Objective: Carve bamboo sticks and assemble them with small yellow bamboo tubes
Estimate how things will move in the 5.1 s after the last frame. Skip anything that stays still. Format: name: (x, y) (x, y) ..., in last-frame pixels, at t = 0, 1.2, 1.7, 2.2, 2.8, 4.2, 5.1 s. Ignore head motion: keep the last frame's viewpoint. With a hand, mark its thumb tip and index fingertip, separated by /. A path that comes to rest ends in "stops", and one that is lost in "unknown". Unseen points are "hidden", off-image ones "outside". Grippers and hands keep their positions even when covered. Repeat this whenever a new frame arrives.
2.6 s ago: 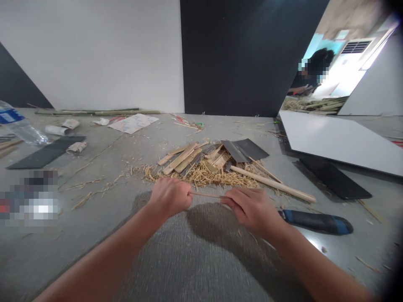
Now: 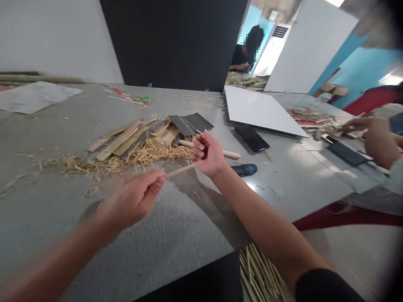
thin bamboo stick: (179, 171) (239, 229) (245, 236) (242, 238) (164, 162) (160, 169) (159, 168)
left hand: (163, 181)/(166, 180) (212, 250)/(223, 233) (217, 255)/(226, 238) (214, 245)/(218, 239) (157, 171)/(146, 181) (141, 173)/(139, 178) (140, 172)/(138, 178)
right hand: (204, 129)/(198, 138) (212, 131)/(209, 136) (211, 132)/(208, 136) (211, 131)/(208, 137) (177, 150)/(179, 156) (169, 163)/(183, 173) (169, 162)/(182, 171)

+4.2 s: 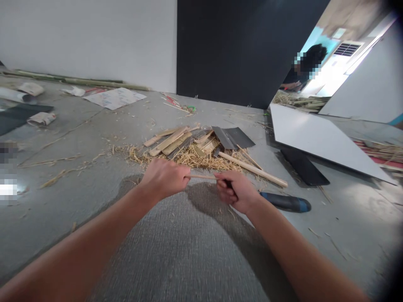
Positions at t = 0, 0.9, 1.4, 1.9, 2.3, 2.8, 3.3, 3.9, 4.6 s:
thin bamboo stick: (201, 177) (201, 175) (203, 174) (201, 174) (199, 175) (203, 171) (203, 164) (199, 163) (197, 166)
left hand: (184, 175)/(180, 179) (183, 174)/(178, 179) (186, 174)/(178, 184) (186, 176)/(176, 183) (186, 177)/(175, 182) (192, 175)/(181, 182) (189, 159)/(186, 156) (181, 152)/(183, 155) (178, 152)/(181, 154)
right hand: (213, 173)/(225, 187) (214, 173)/(225, 185) (217, 172)/(222, 184) (219, 175)/(215, 180) (214, 171)/(221, 186) (221, 168)/(217, 175) (226, 161)/(222, 173) (217, 165)/(222, 179) (213, 174)/(220, 182)

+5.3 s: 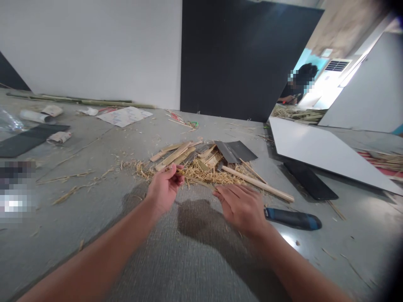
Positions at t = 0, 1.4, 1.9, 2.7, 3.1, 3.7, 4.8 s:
small yellow bamboo tube: (178, 173) (182, 171) (182, 172) (185, 174) (185, 175) (188, 176) (189, 176)
left hand: (177, 164)/(181, 168) (180, 165)/(184, 168) (182, 165)/(185, 169) (185, 168)/(188, 171) (186, 168)/(188, 172) (189, 171)/(190, 175) (194, 175)/(196, 180)
right hand: (217, 194)/(216, 195) (216, 189)/(222, 203) (216, 190)/(218, 205) (212, 194)/(216, 206) (215, 195)/(216, 205) (213, 196)/(216, 208) (211, 193)/(215, 210)

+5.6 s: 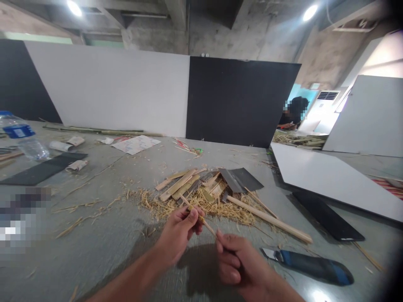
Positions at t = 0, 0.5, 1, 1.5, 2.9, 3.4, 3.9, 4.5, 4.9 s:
thin bamboo stick: (201, 219) (200, 213) (201, 216) (201, 219) (198, 215) (199, 216) (195, 208) (200, 216) (198, 213)
small yellow bamboo tube: (197, 215) (196, 212) (197, 213) (195, 213) (201, 218) (202, 220) (208, 223) (190, 206) (200, 215)
left hand: (199, 209)/(202, 215) (198, 207)/(201, 211) (198, 209)/(201, 212) (198, 208)/(197, 209) (203, 214)/(200, 216) (204, 216)/(200, 220) (211, 223)/(206, 229) (195, 203)/(192, 208) (207, 215)/(202, 219)
right hand: (215, 231)/(219, 250) (216, 225)/(217, 235) (216, 231)/(221, 244) (218, 235)/(219, 243) (216, 230)/(221, 245) (214, 236)/(220, 248) (212, 234)/(216, 248) (214, 235)/(221, 247) (213, 232)/(219, 247)

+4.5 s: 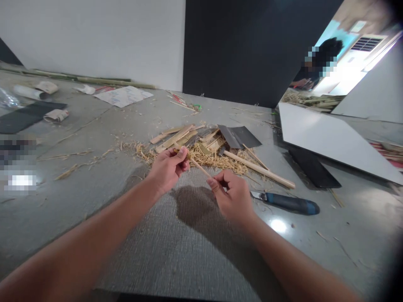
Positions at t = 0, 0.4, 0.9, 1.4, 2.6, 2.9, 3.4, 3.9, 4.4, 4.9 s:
small yellow bamboo tube: (185, 154) (196, 163) (196, 164) (175, 147) (177, 145) (204, 170) (180, 149) (181, 150) (185, 154) (204, 172)
left hand: (190, 151)/(187, 156) (202, 162)/(197, 167) (199, 160)/(195, 165) (179, 142)/(175, 148) (179, 143)/(177, 148) (207, 167)/(201, 173) (182, 145)/(181, 150) (186, 149)/(183, 153) (194, 156)/(191, 160) (202, 163)/(198, 169)

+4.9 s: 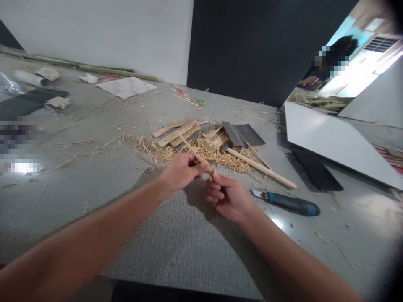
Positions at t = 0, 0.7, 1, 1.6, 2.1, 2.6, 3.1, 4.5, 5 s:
small yellow bamboo tube: (207, 167) (192, 149) (205, 166) (202, 160) (193, 151) (187, 145) (192, 149) stops
left hand: (205, 158)/(200, 163) (198, 151)/(195, 155) (209, 166)/(205, 170) (203, 157)/(200, 161) (199, 152)/(195, 157) (195, 148)/(192, 154) (198, 149)/(195, 156) stops

